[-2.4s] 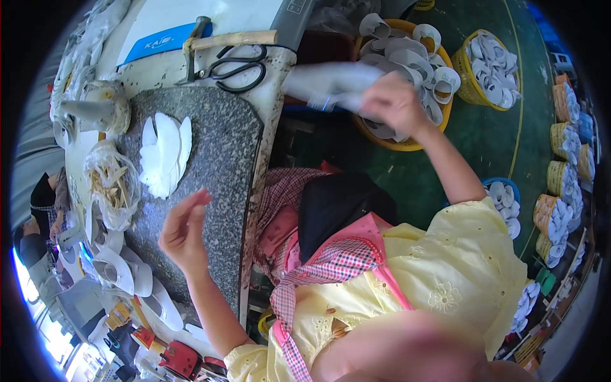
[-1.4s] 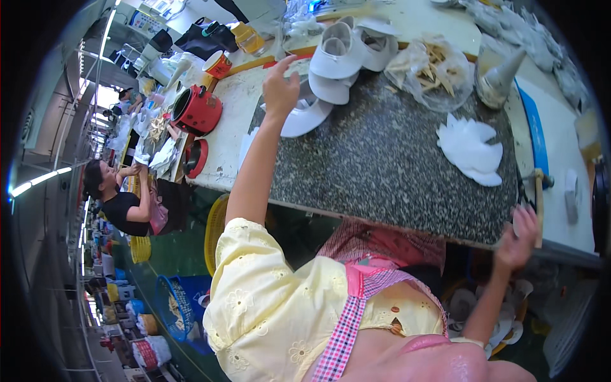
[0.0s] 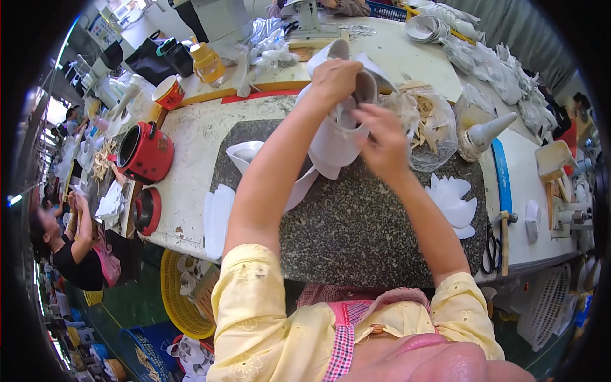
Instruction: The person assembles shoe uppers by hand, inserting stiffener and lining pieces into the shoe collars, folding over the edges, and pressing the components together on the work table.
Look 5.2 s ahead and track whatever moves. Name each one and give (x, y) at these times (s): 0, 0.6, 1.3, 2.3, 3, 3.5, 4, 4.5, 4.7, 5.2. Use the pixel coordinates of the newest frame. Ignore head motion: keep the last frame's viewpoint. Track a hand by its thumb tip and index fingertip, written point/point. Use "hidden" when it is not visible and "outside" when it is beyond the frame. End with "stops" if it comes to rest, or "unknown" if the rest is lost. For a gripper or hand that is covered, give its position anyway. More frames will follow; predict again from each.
white shoe upper with glitter bow: (336, 129) (264, 96) (293, 204) (360, 228) (372, 220) (374, 221) (374, 221) (368, 215) stops
white shoe upper with strap: (327, 166) (318, 163) (293, 131) (309, 156) stops
white crescent toe stiffener: hidden hidden hidden hidden (451, 216) (438, 266) (391, 286) (369, 248) stops
left hand: (351, 80)/(353, 72) (233, 88)/(235, 66) (272, 195)/(234, 170) (356, 183)/(365, 156) (362, 244)/(360, 227) (428, 222)/(438, 195) (358, 287)/(358, 284) (348, 246)/(340, 243) (348, 242)/(340, 239) (349, 242)/(341, 236)
right hand: (355, 132)/(360, 113) (348, 113)/(359, 103) (301, 118)/(300, 109) (447, 228)/(446, 220) (460, 215)/(467, 199) (448, 286)/(450, 280) (407, 288)/(416, 283) (390, 249)/(398, 243) (389, 245)/(395, 238) (387, 244)/(395, 236)

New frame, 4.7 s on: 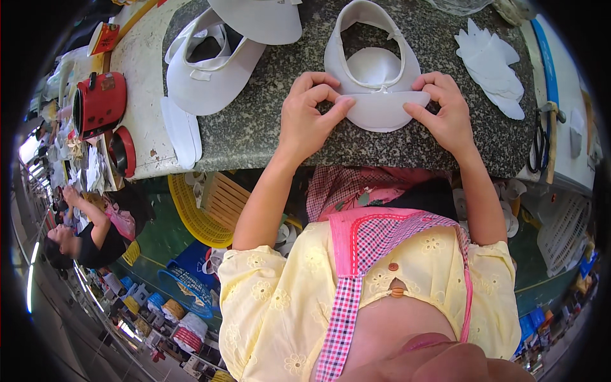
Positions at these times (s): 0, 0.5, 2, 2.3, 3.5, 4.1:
white shoe upper with glitter bow: (372, 63) (372, 64) (370, 64) (370, 65) (395, 66) (401, 182)
white crescent toe stiffener: (384, 110) (383, 110) (376, 110) (377, 111) (414, 122) hidden
left hand: (350, 105)/(338, 102) (351, 105)/(339, 98) (376, 200)/(369, 191) (373, 181)/(379, 171) (399, 111)/(398, 86) (366, 209)/(397, 198)
right hand: (411, 108)/(418, 98) (407, 105)/(418, 95) (401, 105)/(414, 89) (409, 99)/(417, 87) (427, 109)/(423, 87) (437, 156)/(420, 137)

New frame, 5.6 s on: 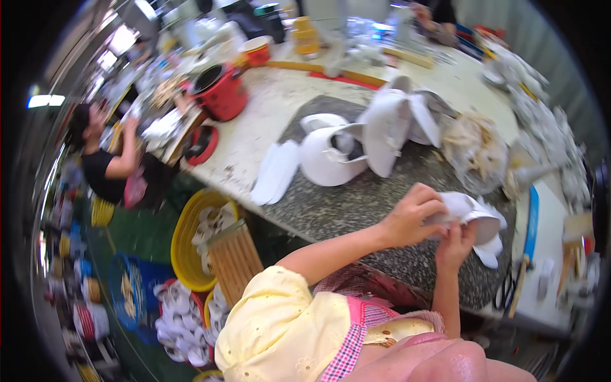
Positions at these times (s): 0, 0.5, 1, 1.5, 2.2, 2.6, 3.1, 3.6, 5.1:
white shoe upper with glitter bow: (466, 216) (456, 221) (449, 199) (436, 209) (447, 191) (419, 215) (422, 210) stops
white crescent toe stiffener: hidden hidden (462, 204) (446, 213) (460, 197) (429, 220) (436, 211) stops
white oblong heel stiffener: hidden hidden hidden hidden hidden (283, 173) (283, 173) (269, 155) (202, 79)
left hand: (441, 230)/(444, 209) (436, 188)/(433, 192) (427, 199)/(426, 198) (423, 224)/(425, 208) (442, 186)/(442, 177) (383, 201)/(384, 175) (263, 203)/(269, 193) (261, 143)/(265, 148) (179, 79)/(181, 82)
right hand: (453, 219)/(462, 206) (454, 206)/(446, 198) (454, 225)/(448, 223) (433, 247)/(443, 219) (457, 223)/(464, 198) (425, 250)/(427, 236) (337, 247)/(327, 229) (289, 225)/(281, 198) (280, 235)/(271, 205)

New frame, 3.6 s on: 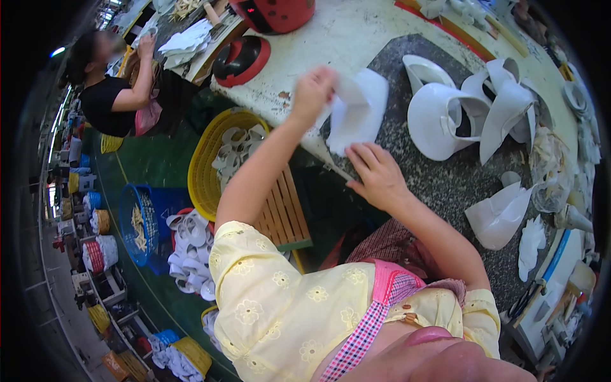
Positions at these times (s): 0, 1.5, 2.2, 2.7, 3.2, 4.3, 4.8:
white shoe upper with glitter bow: (498, 212) (498, 212) (498, 212) (498, 212) (483, 202) (488, 208) (465, 215)
white oblong heel stiffener: (349, 94) outside (571, 124) (537, 243) (501, 267) (505, 249) hidden
left hand: (334, 73)/(337, 81) outside (520, 75)/(527, 81) (480, 194)/(474, 169) (452, 217)/(458, 217) (459, 218)/(468, 216) (443, 215)/(450, 211)
right hand: (353, 181)/(351, 149) (340, 192)/(336, 155) (540, 167)/(574, 156) (513, 248)/(523, 244) (494, 264)/(501, 262) (489, 247)/(493, 243) (468, 243)/(476, 237)

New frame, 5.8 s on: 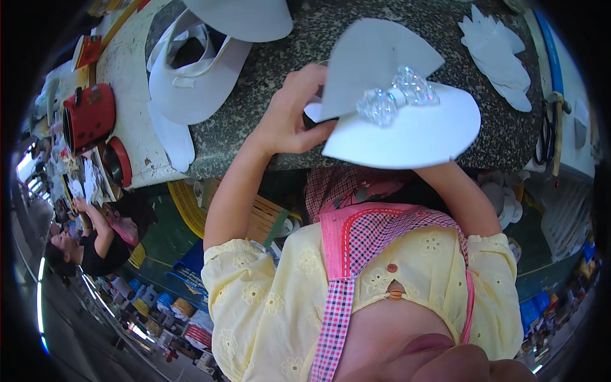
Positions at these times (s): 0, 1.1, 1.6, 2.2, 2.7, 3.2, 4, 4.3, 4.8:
white shoe upper with glitter bow: (398, 97) (390, 62) (402, 67) (415, 79) (327, 115) (320, 103) (315, 106) (323, 93) (418, 54)
white oblong heel stiffener: hidden (380, 108) (380, 116) hidden hidden hidden hidden (353, 108) hidden
left hand: (328, 128)/(339, 91) (331, 120)/(353, 101) (338, 114)/(360, 99) (339, 121)/(355, 99) (323, 146)/(328, 132) (329, 120)/(336, 107) (327, 137)/(331, 118) (335, 137)/(335, 118) (117, 148)/(108, 150)
right hand: (360, 121)/(357, 102) (400, 90)/(397, 82) (389, 116)/(395, 95) (397, 126)/(384, 104) (340, 123)/(320, 93) (353, 100)/(337, 85) (365, 115)/(354, 102) (392, 117)/(368, 103) (407, 78)/(392, 63)

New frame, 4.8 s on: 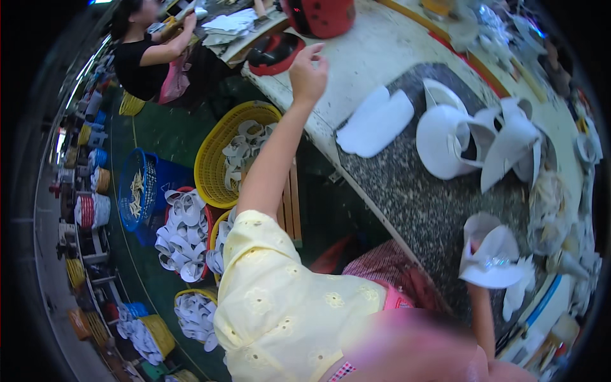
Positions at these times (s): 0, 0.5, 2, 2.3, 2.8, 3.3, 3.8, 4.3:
white shoe upper with glitter bow: (489, 252) (480, 265) (480, 272) (479, 270) (472, 270) (458, 244) (495, 257) (481, 240)
left hand: (327, 55)/(320, 44) (294, 19)/outside (292, 19)/(291, 1) (299, 22)/(293, 3) (296, 22)/(292, 2) (410, 130)/(418, 121) (468, 262)/(494, 250) (462, 239)/(470, 236)
right hand: (466, 256)/(468, 242) (468, 262)/(472, 246) (467, 269)/(471, 253) (466, 264)/(469, 249) (461, 263)/(467, 249) (457, 223)/(458, 210) (501, 250)/(500, 236) (470, 274)/(474, 262)

